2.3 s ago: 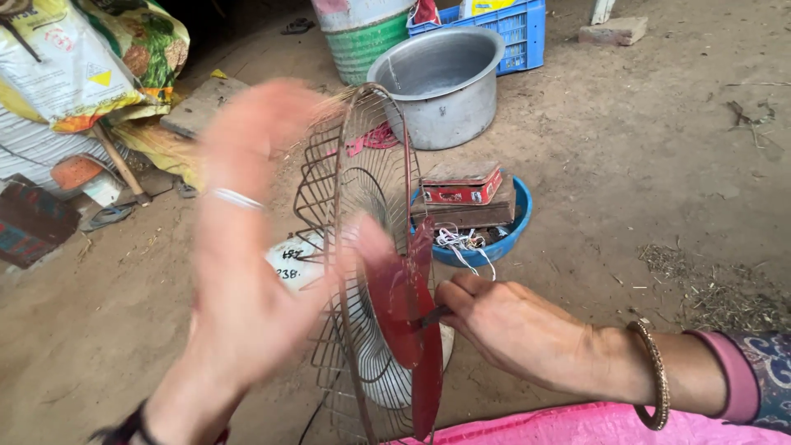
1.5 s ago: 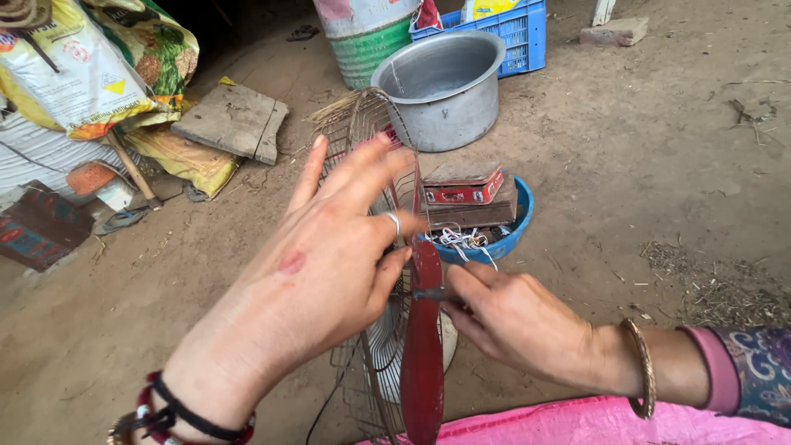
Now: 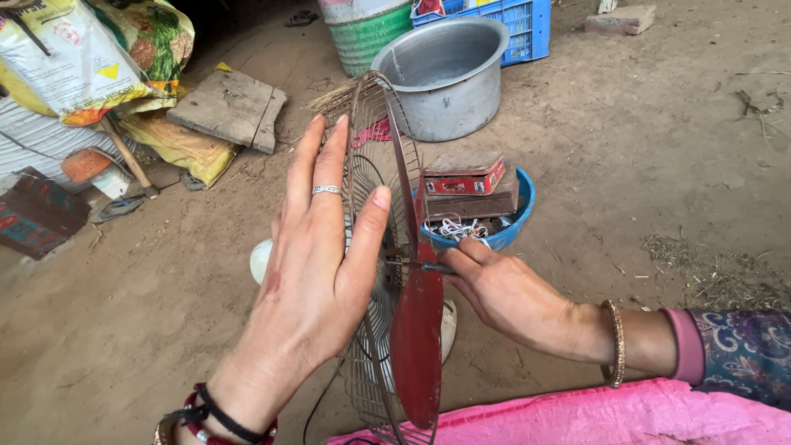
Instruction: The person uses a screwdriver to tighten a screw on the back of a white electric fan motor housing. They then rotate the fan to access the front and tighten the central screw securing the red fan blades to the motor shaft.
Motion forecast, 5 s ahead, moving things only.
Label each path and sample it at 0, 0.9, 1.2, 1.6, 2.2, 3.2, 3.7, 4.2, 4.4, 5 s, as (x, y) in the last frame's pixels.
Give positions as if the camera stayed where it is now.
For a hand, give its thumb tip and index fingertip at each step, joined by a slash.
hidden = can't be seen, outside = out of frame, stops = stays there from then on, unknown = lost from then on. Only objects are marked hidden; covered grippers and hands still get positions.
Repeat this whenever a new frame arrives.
left hand: (378, 195)/(331, 125) (371, 201)/(327, 121) (361, 193)/(330, 120) (362, 194)/(333, 119) stops
right hand: (456, 284)/(454, 267) (443, 274)/(447, 267) (435, 267)/(444, 291) (429, 272)/(421, 261) (432, 276)/(429, 268) (418, 267)/(429, 289) (423, 269)/(438, 292) stops

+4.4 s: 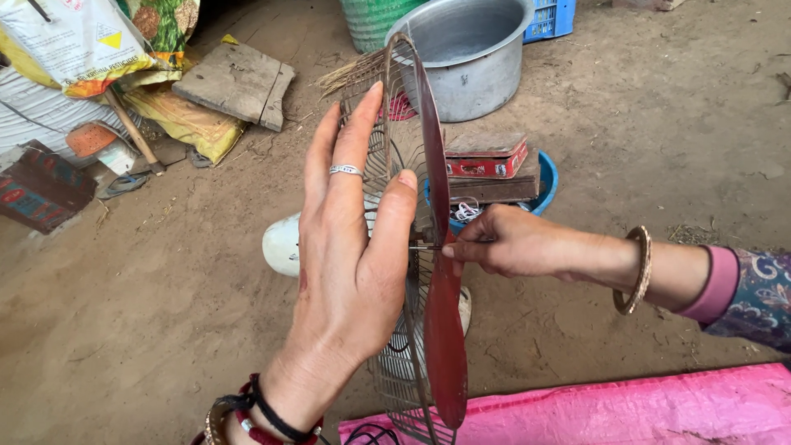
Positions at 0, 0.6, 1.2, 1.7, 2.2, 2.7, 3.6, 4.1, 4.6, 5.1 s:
table fan with red blades: (415, 242) (418, 245) (387, 234) (353, 226) (406, 238) (418, 222) (422, 226) (423, 219) stops
screwdriver: (445, 248) (447, 249) (450, 244) (462, 236) (462, 246) (447, 245) (444, 254) (461, 257) stops
left hand: (399, 178)/(362, 94) (399, 181)/(363, 94) (382, 181)/(343, 96) (372, 179)/(324, 92) (391, 173)/(361, 79) (403, 190)/(368, 89) stops
right hand: (446, 254)/(461, 278) (446, 255)/(466, 278) (435, 256)/(455, 274) (442, 254)/(463, 267) (448, 238)/(460, 257) (448, 243)/(473, 270) (448, 262)/(455, 255) (453, 247)/(472, 274) stops

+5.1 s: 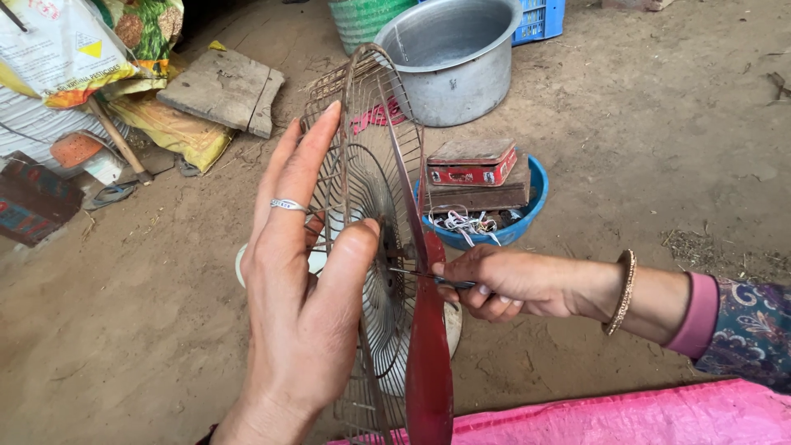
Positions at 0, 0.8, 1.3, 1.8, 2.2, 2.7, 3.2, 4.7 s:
screwdriver: (445, 281) (434, 275) (446, 283) (440, 278) (433, 274) (431, 273) (442, 279) (440, 280)
left hand: (361, 227)/(319, 114) (360, 225)/(320, 114) (362, 226)/(326, 114) (367, 225)/(304, 95) (371, 230)/(331, 102) (361, 227)/(328, 106) (352, 235)/(317, 111) (347, 196)/(323, 120)
right hand: (437, 270)/(455, 298) (434, 270)/(454, 303) (434, 270)/(453, 299) (432, 269)/(451, 299) (431, 273)/(448, 304) (431, 288)/(436, 271) (430, 287)/(437, 279) (445, 290)/(453, 280)

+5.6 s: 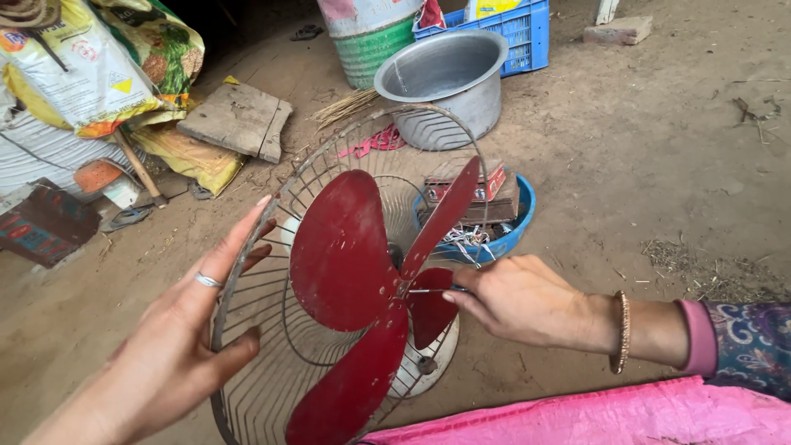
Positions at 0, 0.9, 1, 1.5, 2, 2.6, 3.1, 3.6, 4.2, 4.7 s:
table fan with red blades: (371, 282) (379, 287) (380, 284) (373, 278) (376, 282) (370, 283) (372, 285) (381, 281) (390, 269) (378, 274)
screwdriver: (450, 289) (443, 266) (440, 261) (439, 245) (448, 255) (427, 230) (440, 236) (429, 255) (433, 255) (475, 281)
left hand: (264, 343)/(260, 202) (380, 262)/(382, 211) (374, 255)/(386, 210) (362, 239)/(360, 159) (368, 256)/(353, 197) (345, 269)/(306, 198) (360, 245)/(329, 164) (380, 236)/(349, 160) (373, 257)/(343, 199) (349, 227)/(342, 156)
right hand: (452, 300)/(463, 290) (444, 277)/(453, 259) (439, 274)/(452, 257) (439, 259)/(459, 246) (452, 273)/(466, 259) (437, 250)/(463, 237) (446, 249)/(466, 235) (432, 268)/(450, 260) (434, 266)/(447, 253) (489, 293)/(512, 298)

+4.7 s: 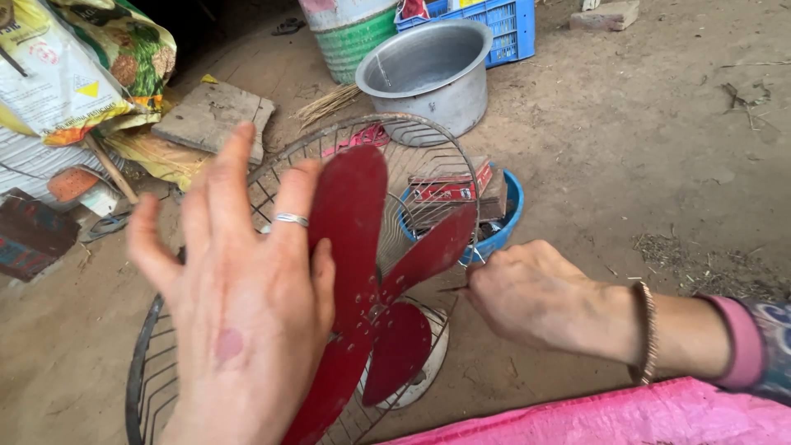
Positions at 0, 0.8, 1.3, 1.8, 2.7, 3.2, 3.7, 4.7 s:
table fan with red blades: (352, 294) (367, 323) (363, 332) (342, 347) (348, 334) (340, 333) (335, 336) (332, 337)
screwdriver: (465, 288) (492, 296) (509, 302) (562, 343) (483, 318) (406, 292) (413, 306) (391, 322)
left hand: (318, 241)/(305, 161) (355, 209)/(273, 134) (331, 205)/(286, 164) (345, 253)/(294, 169) (308, 312)/(290, 301) (290, 320)/(260, 310) stops
right hand: (480, 301)/(505, 305) (490, 258)/(494, 255) (496, 313)/(510, 322) (550, 354)/(554, 346) (491, 339)/(480, 296) (422, 301)/(416, 289) (412, 319)/(411, 299) (406, 334)/(394, 315)

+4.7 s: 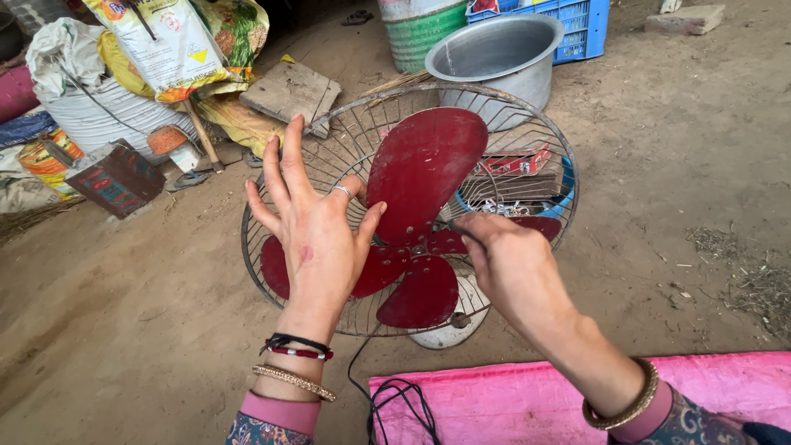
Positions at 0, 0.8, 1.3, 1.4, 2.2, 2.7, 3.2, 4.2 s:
right hand: (466, 236)/(457, 222) (464, 248)/(460, 225) (466, 242)/(461, 228) (469, 240)/(465, 225) (465, 244)/(460, 226) (465, 246)/(461, 229) (468, 245)/(478, 240) (465, 238)/(470, 223)

